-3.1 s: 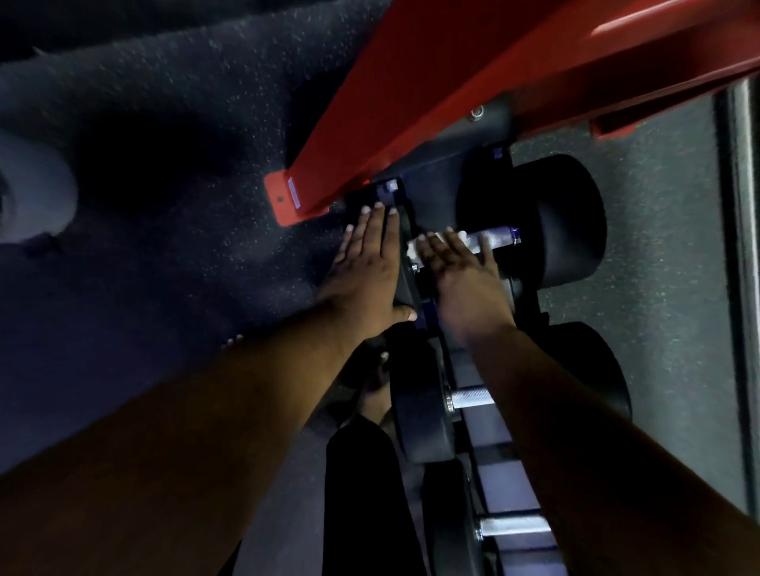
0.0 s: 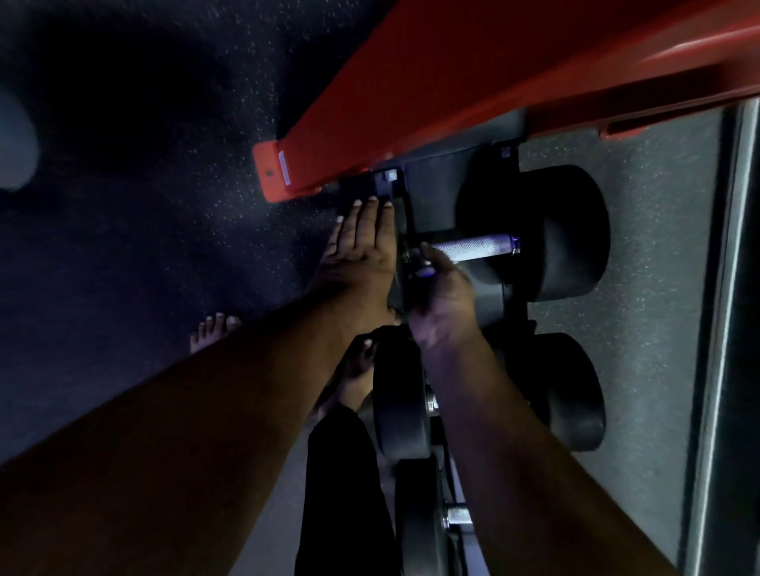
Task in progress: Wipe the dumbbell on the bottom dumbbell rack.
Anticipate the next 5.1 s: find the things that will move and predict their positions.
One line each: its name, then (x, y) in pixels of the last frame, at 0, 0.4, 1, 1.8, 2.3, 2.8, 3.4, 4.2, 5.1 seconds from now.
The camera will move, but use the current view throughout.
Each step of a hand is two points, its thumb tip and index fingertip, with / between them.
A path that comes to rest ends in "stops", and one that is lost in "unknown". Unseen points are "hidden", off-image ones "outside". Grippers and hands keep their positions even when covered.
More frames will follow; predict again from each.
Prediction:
white wipe: hidden (423, 273) (463, 236) (444, 247) (413, 255) (464, 278) (432, 270) (439, 242) (449, 392)
left hand: (405, 320)/(382, 199) (398, 317)/(381, 199) (404, 324)/(381, 200) (404, 322)/(382, 199) (405, 323)/(382, 199) (405, 324)/(384, 200) (405, 322)/(382, 199) (402, 321)/(383, 203) (421, 462)/(411, 364)

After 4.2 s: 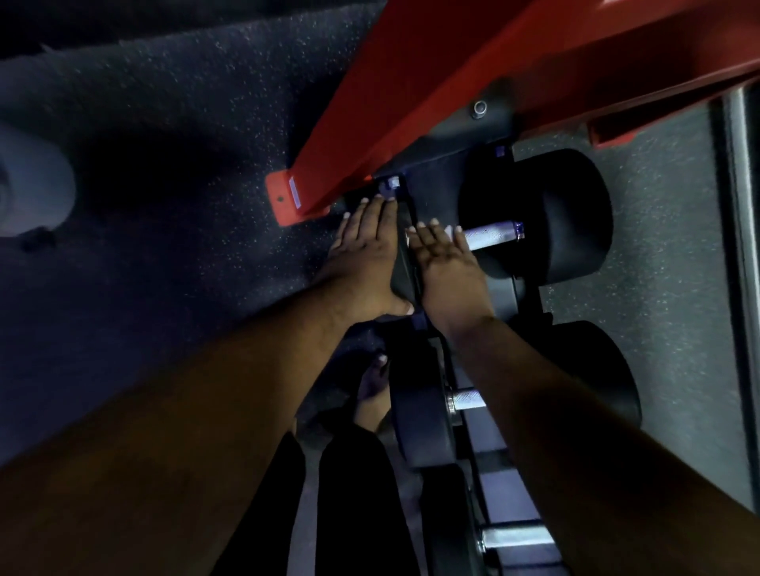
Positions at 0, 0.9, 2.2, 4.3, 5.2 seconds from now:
white wipe: (444, 234) (469, 391) (514, 383) (504, 409) (501, 408)
left hand: (413, 309)/(386, 194) (446, 467)/(426, 358) stops
right hand: (419, 273)/(416, 229) (465, 434)/(462, 394) (493, 416)/(483, 374) (505, 395)/(518, 401) (487, 387)/(494, 385)

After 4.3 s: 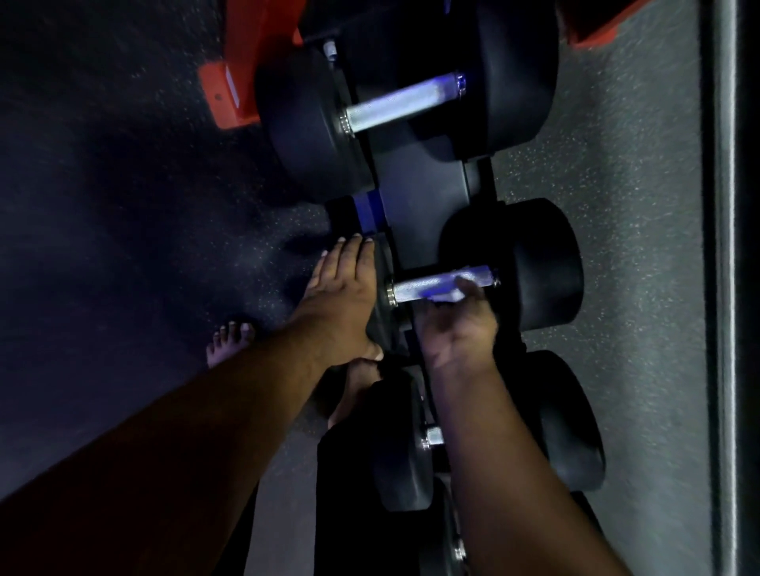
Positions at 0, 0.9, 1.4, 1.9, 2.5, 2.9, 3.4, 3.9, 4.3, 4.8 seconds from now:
white wipe: (445, 295) (442, 294) (416, 301) (447, 296) (399, 267) (414, 275) (408, 279) (403, 283) (391, 282) (431, 318)
right hand: (448, 281)/(459, 283) (427, 270)/(436, 271) (404, 270)/(408, 273) (453, 275)/(446, 276) (416, 302)/(406, 263) (414, 309)/(418, 278) (418, 282)/(435, 284) (414, 295)/(414, 264) (404, 300)/(392, 269) (428, 323)/(420, 306)

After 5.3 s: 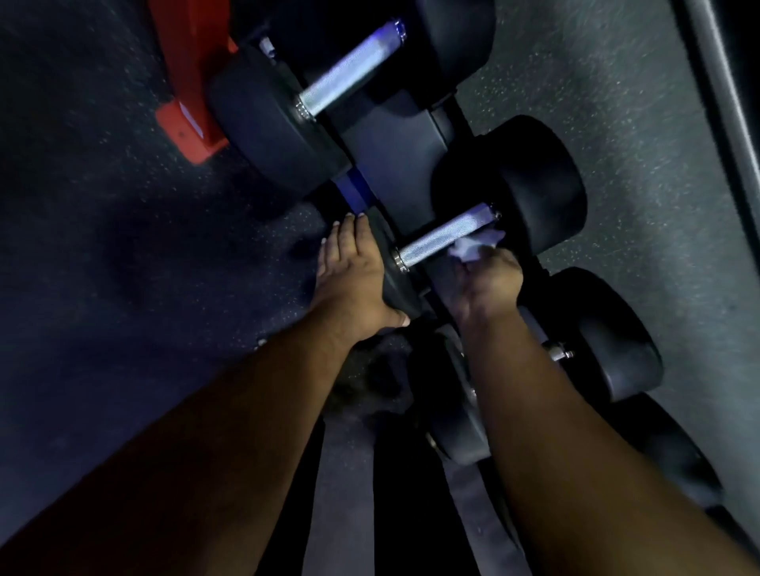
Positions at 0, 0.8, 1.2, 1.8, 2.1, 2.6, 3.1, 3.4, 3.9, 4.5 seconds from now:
white wipe: (474, 246) (458, 341) (478, 373) (498, 361) (499, 372) (499, 368) (497, 362) (489, 374) (491, 403) (519, 407)
left hand: (411, 319)/(355, 213) (461, 398)/(416, 327) (513, 458)/(450, 358) (502, 458)/(444, 353) stops
right hand: (454, 237)/(452, 240) (474, 362)/(457, 330) (497, 420)/(485, 386) (500, 402)/(486, 375) (512, 409)/(493, 370) (504, 381)/(516, 358) (503, 396)/(482, 357) (500, 410)/(477, 378) (511, 425)/(493, 398) (512, 403)/(517, 403)

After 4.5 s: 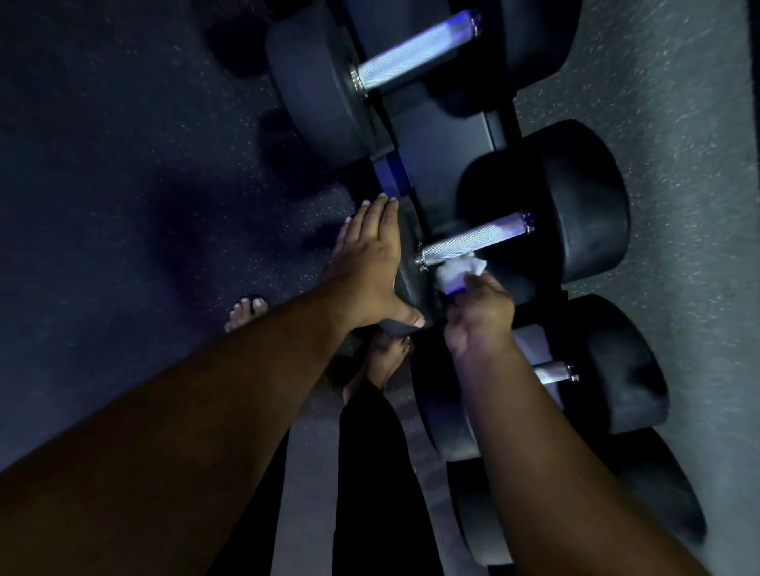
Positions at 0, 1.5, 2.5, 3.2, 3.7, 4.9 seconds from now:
white wipe: (458, 273) (489, 246) (449, 266) (483, 226) (446, 242) (506, 209)
right hand: (453, 271)/(456, 265) (450, 229)/(458, 227) (442, 261)/(433, 259) (479, 272)/(499, 222) (445, 294)/(433, 246) (492, 254)/(490, 242)

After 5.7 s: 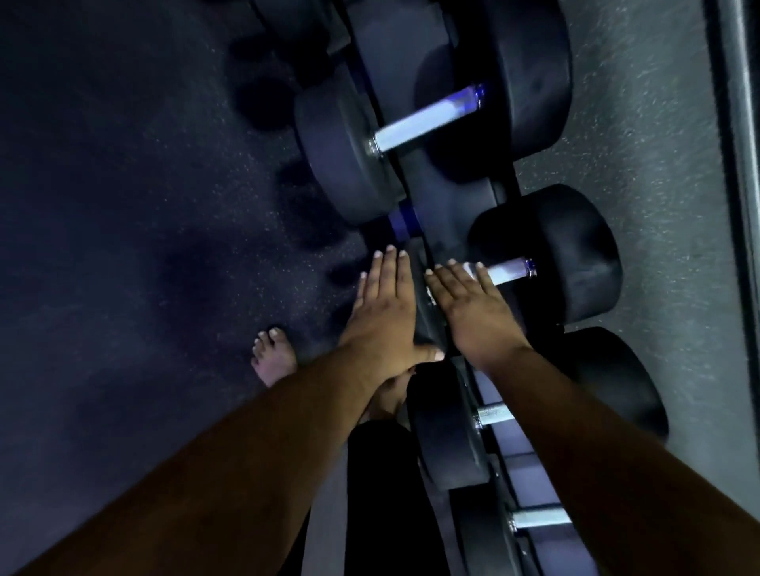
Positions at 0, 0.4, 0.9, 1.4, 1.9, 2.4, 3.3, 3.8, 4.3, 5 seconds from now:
white wipe: (465, 271) (434, 287) (442, 289) (478, 271) (450, 322) (459, 317) (501, 284) (508, 279) (494, 285) (493, 281)
left hand: (444, 354)/(399, 249) (443, 361)/(405, 242) (441, 355)/(410, 240) stops
right hand: (450, 308)/(434, 270) (436, 295)/(444, 283) (452, 299)/(457, 279) (480, 304)/(465, 268) (467, 343)/(452, 314) (464, 321)/(459, 305) (501, 271)/(510, 271) (515, 263)/(526, 269) (475, 259)/(487, 259) (496, 252)/(502, 259)

